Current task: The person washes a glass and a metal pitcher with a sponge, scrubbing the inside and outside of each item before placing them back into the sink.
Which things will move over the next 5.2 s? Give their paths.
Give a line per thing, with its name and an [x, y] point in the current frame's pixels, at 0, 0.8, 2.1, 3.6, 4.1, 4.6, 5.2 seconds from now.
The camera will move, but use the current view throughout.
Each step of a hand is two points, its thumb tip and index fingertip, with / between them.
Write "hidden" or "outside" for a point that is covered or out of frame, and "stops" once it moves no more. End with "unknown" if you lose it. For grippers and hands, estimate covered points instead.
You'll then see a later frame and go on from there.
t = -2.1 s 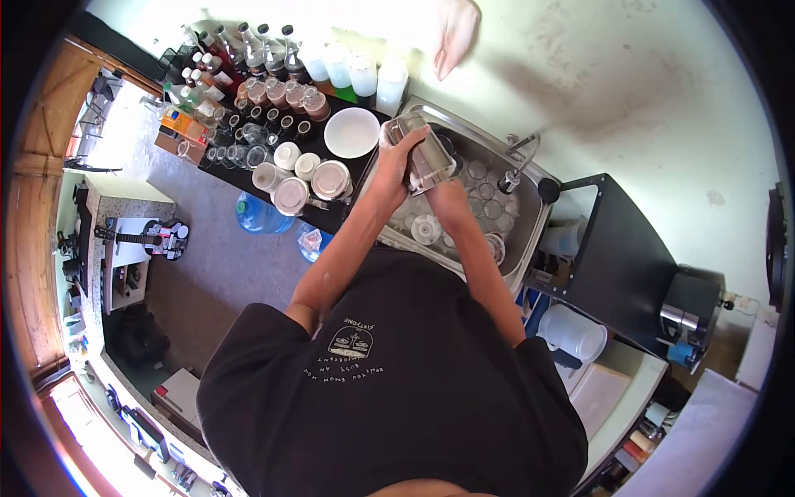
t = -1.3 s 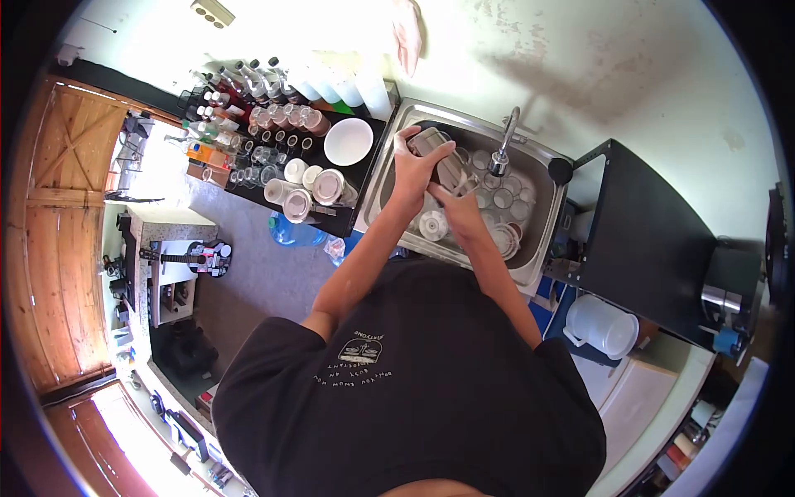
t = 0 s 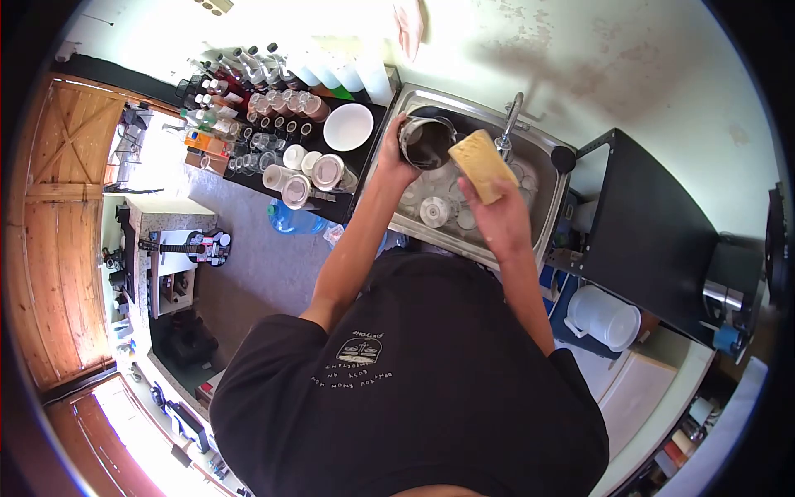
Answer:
tall shiny tumbler: [426, 142] [440, 192] [378, 168] [383, 172] [398, 194] [387, 191] [388, 196]
yellow and green sponge: [482, 165] [459, 160] [395, 161] [457, 203] [472, 221] [480, 223] [471, 219]
left hand: [405, 113]/[428, 115] [436, 142]/[459, 159] [378, 142]/[397, 152] [392, 158]/[399, 168] [412, 199]/[400, 184] [402, 206]/[398, 192] [405, 205]/[403, 191]
right hand: [499, 176]/[484, 156] [445, 162]/[447, 155] [383, 165]/[389, 155] [467, 189]/[459, 189] [483, 206]/[472, 208] [492, 208]/[480, 208] [483, 204]/[472, 205]

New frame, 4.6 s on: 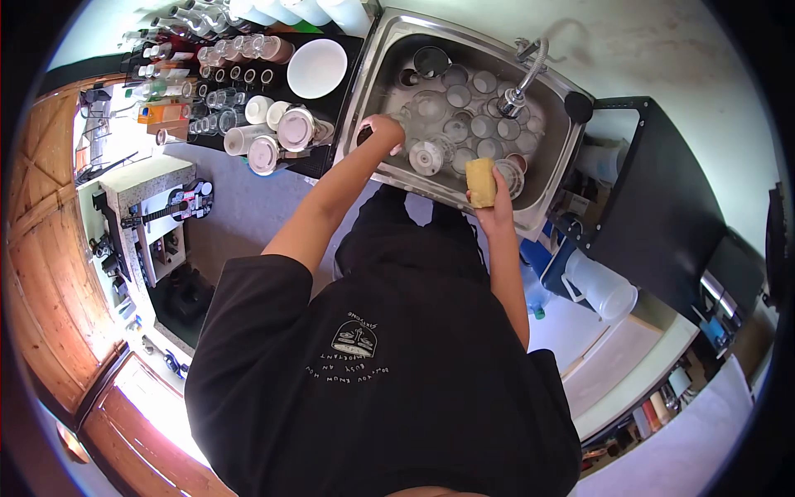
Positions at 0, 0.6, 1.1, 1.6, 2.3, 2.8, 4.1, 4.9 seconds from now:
tall shiny tumbler: [370, 137] [371, 143] [370, 145] [376, 146] [384, 147] stops
yellow and green sponge: [481, 183] [470, 177] [469, 178] [467, 179] [471, 190] [478, 177] [501, 185] [500, 178]
left hand: [389, 153]/[383, 135] [391, 152]/[389, 135] [397, 152]/[395, 138] [407, 158]/[399, 129] [423, 87]/[408, 57] [435, 83]/[425, 57] [457, 73]/[457, 71] [460, 69]/[469, 58]
right hand: [496, 167]/[481, 164] [485, 162]/[471, 160] [483, 164]/[470, 161] [481, 164]/[468, 162] [486, 176]/[474, 172] [493, 164]/[481, 161] [515, 173]/[503, 170] [516, 166]/[502, 163]

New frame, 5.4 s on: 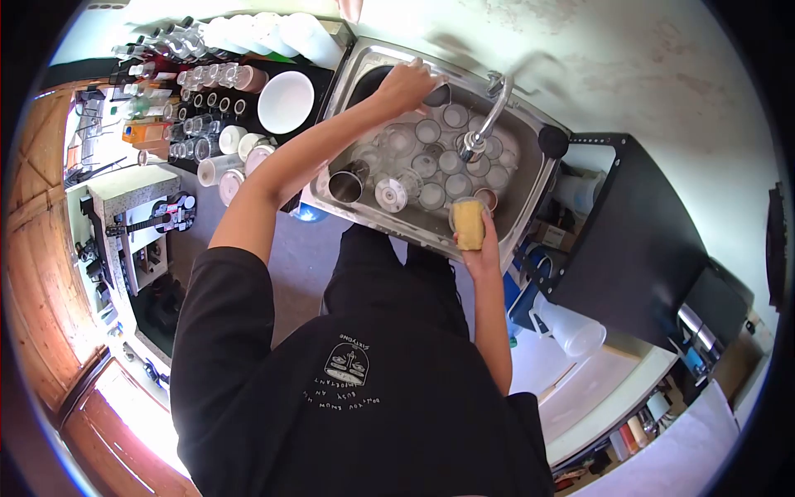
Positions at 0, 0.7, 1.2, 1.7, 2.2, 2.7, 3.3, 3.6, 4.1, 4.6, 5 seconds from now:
yellow and green sponge: [468, 225] [480, 245] [482, 255] [481, 254] [482, 255] [478, 251] [442, 214] [390, 136] [275, 106] [275, 105] [280, 103]
steel pitcher with handle: [434, 93] [413, 152] [417, 154] [414, 152] [407, 146] [396, 145] [378, 144] [338, 144] [315, 160] [310, 159] [299, 161]
left hand: [424, 113]/[444, 77] [413, 170]/[405, 145] [416, 167]/[409, 151] [419, 161]/[421, 147] [427, 164]/[430, 144] [426, 161]/[426, 139] [362, 118]/[370, 137] [323, 132]/[334, 146] [332, 140]/[337, 148] [323, 140]/[344, 145] [314, 143]/[332, 142]
right hand: [486, 211]/[471, 207] [496, 233]/[481, 228] [500, 244]/[484, 238] [497, 244]/[484, 239] [499, 245]/[484, 239] [496, 240]/[481, 234] [461, 203]/[441, 196] [387, 126]/[396, 115] [278, 112]/[269, 101] [277, 111]/[271, 99] [282, 112]/[277, 101]

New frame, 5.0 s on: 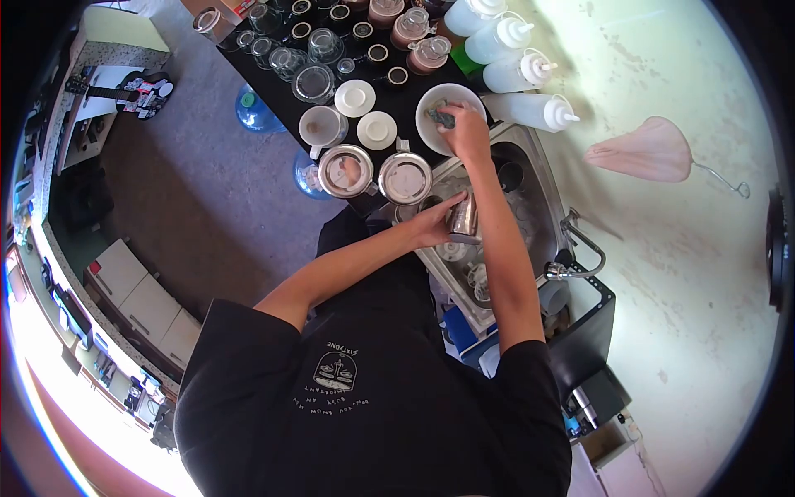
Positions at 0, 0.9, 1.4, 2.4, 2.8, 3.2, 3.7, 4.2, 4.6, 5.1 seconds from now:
yellow and green sponge: [443, 116] [441, 108] [507, 154] [549, 311] [559, 331] [558, 345] [547, 351] [553, 338] [550, 323] [539, 309]
steel pitcher with handle: [465, 217] [456, 228] [475, 224] [526, 286] [542, 316] [541, 324] [529, 331] [537, 317] [530, 307] [502, 279]
left hand: [463, 193]/[474, 202] [465, 202]/[472, 209] [477, 203]/[478, 208] [542, 271]/[533, 261] [555, 304]/[558, 307] [551, 317]/[555, 315] [546, 324]/[546, 318] [545, 314]/[551, 310] [541, 303]/[546, 299] [519, 272]/[522, 263]
right hand: [439, 126]/[441, 111] [434, 116]/[444, 101] [526, 150]/[513, 126] [534, 311]/[549, 308] [548, 328]/[565, 325] [546, 345]/[560, 343] [539, 349]/[554, 350] [540, 336]/[555, 335] [541, 319]/[557, 320] [536, 314]/[561, 302]

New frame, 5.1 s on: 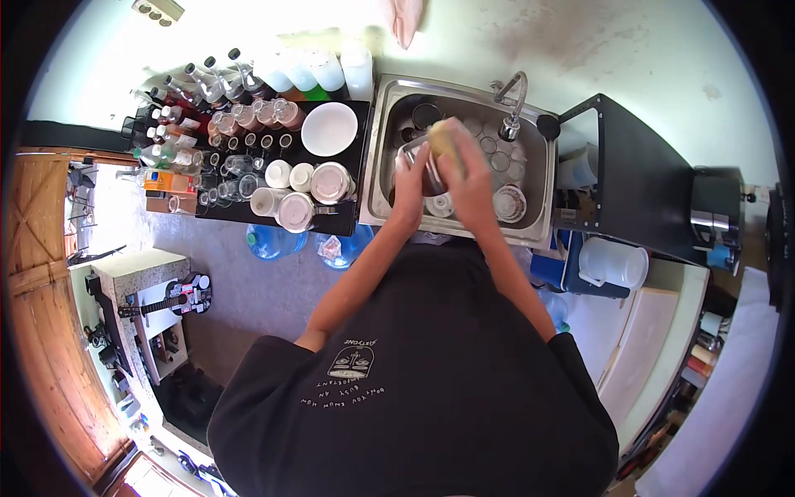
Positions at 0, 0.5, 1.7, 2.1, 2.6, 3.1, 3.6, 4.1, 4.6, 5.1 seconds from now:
yellow and green sponge: [446, 147] [434, 146] [515, 139] [500, 146] [495, 154] [526, 152] [506, 154] [503, 160] [502, 170] [531, 162]
steel pitcher with handle: [422, 166] [416, 159] [483, 156] [475, 154] [468, 139] [468, 153] [473, 152] [474, 156] [468, 153] [478, 152]
left hand: [418, 147]/[429, 143] [406, 137]/[417, 140] [452, 133]/[476, 132] [453, 133]/[476, 136] [445, 128]/[478, 125] [438, 131]/[469, 133] [456, 135]/[477, 136] [460, 135]/[467, 139] [441, 137]/[479, 136] [454, 134]/[479, 132]
right hand: [449, 153]/[456, 123] [437, 162]/[441, 125] [520, 144]/[517, 124] [500, 160]/[502, 135] [489, 165]/[488, 145] [527, 167]/[529, 146] [494, 166]/[509, 130] [498, 164]/[499, 133] [496, 176]/[498, 158] [515, 166]/[523, 153]

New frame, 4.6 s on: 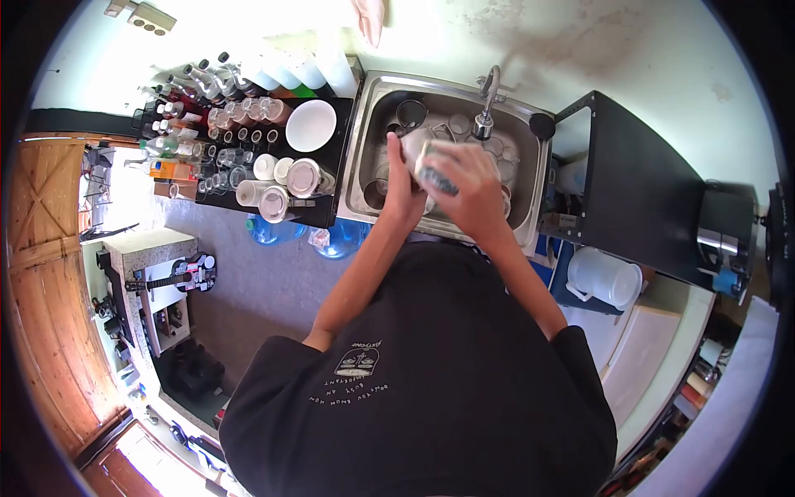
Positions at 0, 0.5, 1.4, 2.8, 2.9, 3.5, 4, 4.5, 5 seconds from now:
yellow and green sponge: [435, 171] [475, 162] [460, 168] [461, 158] [448, 172] [453, 156] [452, 154] [461, 151] [441, 165]
steel pitcher with handle: [416, 153] [422, 151] [417, 166] [426, 172] [417, 167] [415, 158] [422, 164] [422, 153] [419, 146]
left hand: [386, 137]/[431, 135] [394, 134]/[425, 131] [397, 143]/[432, 144] [407, 155]/[439, 149] [402, 151]/[430, 143] [387, 146]/[417, 131] [392, 143]/[431, 134] [374, 151]/[420, 130] [392, 131]/[431, 133]
right hand: [429, 177]/[429, 159] [457, 167]/[466, 152] [446, 177]/[448, 161] [449, 174]/[451, 160] [443, 179]/[444, 168] [446, 164]/[447, 147] [440, 157]/[442, 136] [451, 160]/[457, 136] [433, 179]/[433, 167]

